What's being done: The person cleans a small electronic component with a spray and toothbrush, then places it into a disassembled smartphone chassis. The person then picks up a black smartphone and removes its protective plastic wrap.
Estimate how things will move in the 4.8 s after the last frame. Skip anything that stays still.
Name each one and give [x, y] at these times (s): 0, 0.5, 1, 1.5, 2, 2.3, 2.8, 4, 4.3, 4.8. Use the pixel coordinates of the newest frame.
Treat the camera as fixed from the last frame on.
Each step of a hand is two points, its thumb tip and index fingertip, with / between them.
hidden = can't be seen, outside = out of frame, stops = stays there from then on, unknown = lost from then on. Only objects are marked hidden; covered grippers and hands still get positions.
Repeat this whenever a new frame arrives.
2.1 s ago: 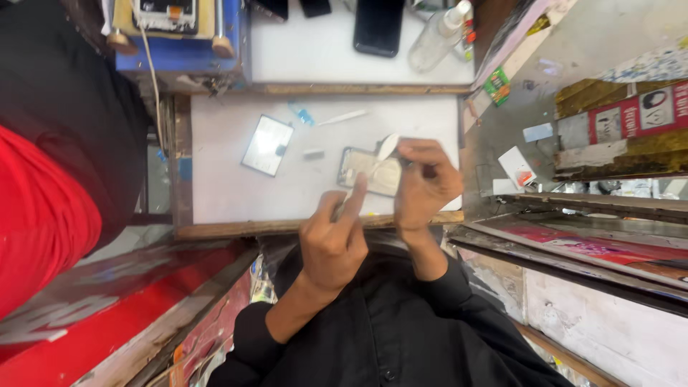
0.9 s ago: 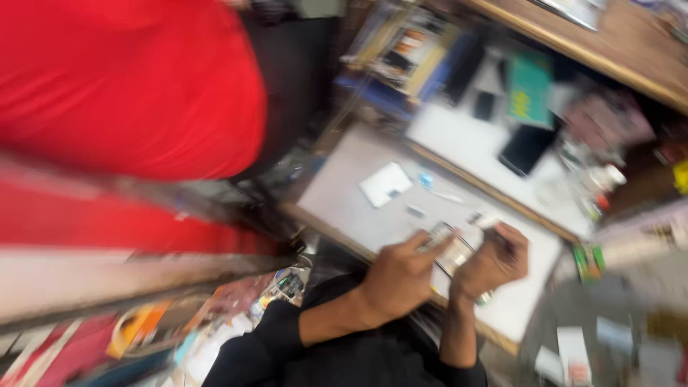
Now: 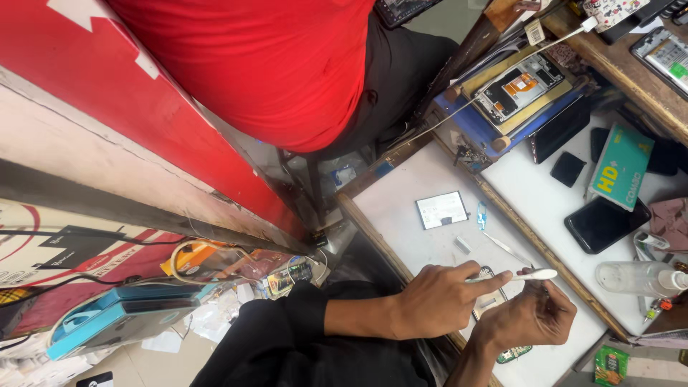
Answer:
white toothbrush: [505, 278] [544, 292] [541, 308] [536, 312] [546, 323] [557, 325] [560, 348] [578, 274] [600, 288] [574, 306]
small green circuit board: [541, 285] [553, 304] [565, 324] [610, 330] [635, 352] [630, 355] [634, 358] [594, 316] [587, 314] [604, 340]
left hand: [470, 300]/[509, 273] [493, 304]/[543, 291] [493, 316]/[546, 304] [483, 317]/[541, 307] [494, 321]/[556, 319] [506, 327]/[561, 322] [510, 345]/[569, 347] [588, 317]/[582, 318] [599, 326]/[596, 315] [539, 311]/[577, 295]
right hand: [533, 276]/[540, 286] [563, 305]/[572, 313] [559, 313]/[569, 319] [601, 320]/[610, 328] [639, 352]/[641, 358] [636, 357]/[638, 363] [642, 361]/[644, 374] [587, 330]/[596, 332] [569, 329]/[588, 321] [589, 330]/[606, 331]

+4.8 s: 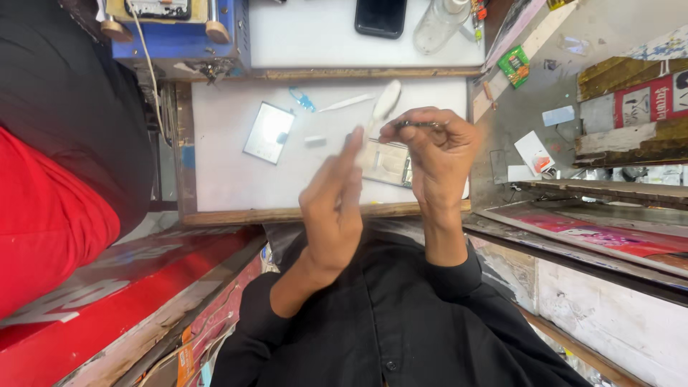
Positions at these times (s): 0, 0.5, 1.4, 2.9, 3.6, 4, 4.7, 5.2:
white toothbrush: [365, 138] [371, 159] [371, 152] [372, 158] [373, 165] [366, 142] [340, 152] [367, 182]
small green circuit board: [417, 125] [424, 131] [418, 135] [423, 123] [424, 127] [414, 131] [419, 142] [426, 148]
left hand: [354, 169]/[355, 129] [354, 195]/[368, 151] [357, 191]/[369, 146] [356, 195]/[370, 155] [356, 197]/[371, 157] [351, 185]/[361, 138] [331, 185]/[333, 148] [351, 206]/[364, 173]
right hand: [404, 130]/[411, 118] [408, 131]/[417, 122] [404, 131]/[411, 124] [408, 126]/[414, 120] [410, 131]/[415, 124] [404, 136]/[409, 130] [410, 148]/[418, 140] [404, 148]/[421, 140]

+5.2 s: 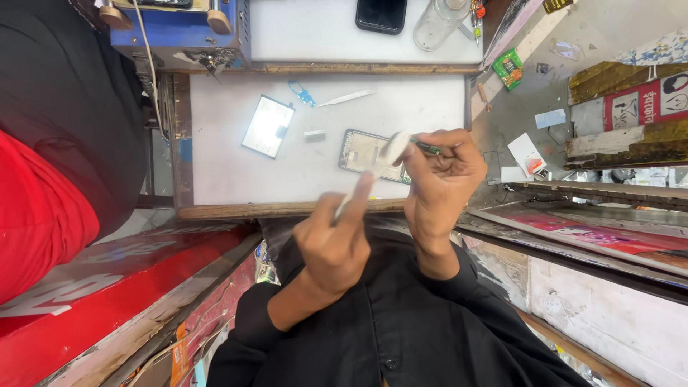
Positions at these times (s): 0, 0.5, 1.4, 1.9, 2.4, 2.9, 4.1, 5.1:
white toothbrush: [368, 181] [367, 173] [365, 175] [371, 181] [363, 162] [363, 158] [295, 151] [236, 154]
small green circuit board: [426, 147] [419, 147] [395, 121] [392, 128] [423, 124] [405, 121] [392, 116] [368, 141]
left hand: [351, 205]/[366, 171] [352, 204]/[363, 165] [348, 210]/[363, 168] [353, 208]/[365, 172] [348, 197]/[357, 159] [341, 191]/[356, 149] [294, 173]/[291, 142] [364, 145]/[361, 138]
right hand: [405, 148]/[422, 140] [403, 144]/[446, 132] [396, 132]/[438, 110] [400, 135]/[443, 116] [405, 124]/[452, 91] [389, 134]/[411, 98] [393, 126]/[393, 112] [385, 134]/[378, 131]

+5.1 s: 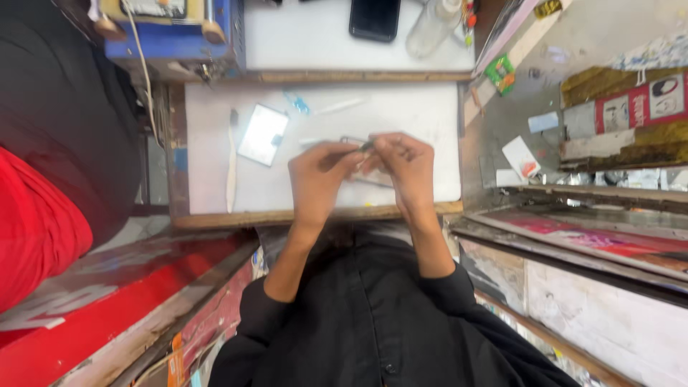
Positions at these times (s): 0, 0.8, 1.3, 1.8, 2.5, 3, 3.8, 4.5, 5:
small green circuit board: [361, 148] [331, 143] [341, 140] [344, 146] [348, 135] [381, 138] [380, 118] stops
disassembled smartphone chassis: [372, 168] [361, 164] [382, 151] [380, 151] [378, 153] stops
left hand: [358, 153]/[354, 145] [327, 154]/[325, 138] [333, 153]/[328, 139] [337, 152]/[332, 151] [357, 142]/[355, 127] [378, 146]/[376, 127] [373, 127]/[370, 115] [375, 132]/[374, 120] [366, 133]/[373, 122]
right hand: [378, 141]/[371, 138] [361, 187]/[367, 143] [366, 144]/[393, 110] [372, 140]/[386, 119] [377, 143]/[389, 126] [391, 137]/[388, 142] [394, 136]/[402, 107] [397, 126]/[399, 114] [397, 127]/[400, 119]

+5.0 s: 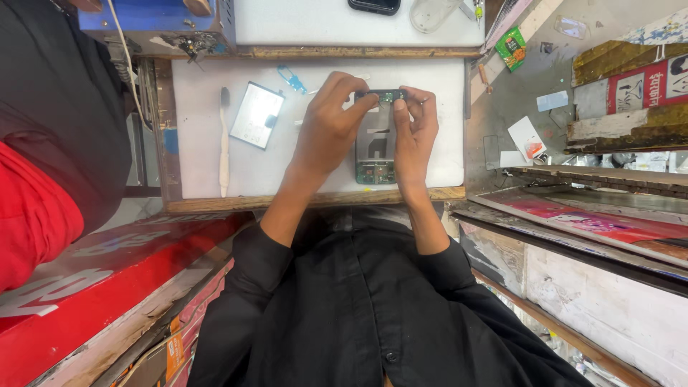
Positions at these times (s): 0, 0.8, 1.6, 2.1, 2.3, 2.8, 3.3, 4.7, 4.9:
small green circuit board: [382, 97] [379, 102] [381, 102] [384, 107] [384, 108] [385, 109] [384, 107] [384, 115] [384, 116]
disassembled smartphone chassis: [377, 137] [376, 144] [375, 146] [377, 148] [378, 149] [377, 152] stops
left hand: [365, 108]/[373, 96] [368, 106]/[370, 93] [369, 107]/[369, 98] [372, 111]/[371, 100] [373, 113]/[373, 100] [374, 113]/[374, 101] [373, 113]/[372, 98] [382, 122]/[373, 108] [381, 122]/[373, 108]
right hand: [399, 102]/[403, 93] [395, 106]/[399, 103] [381, 117]/[401, 95] [399, 108]/[406, 102] [401, 107]/[407, 104] [401, 108]/[406, 104] [395, 115]/[405, 100] [396, 123]/[406, 111] [394, 124]/[407, 112]

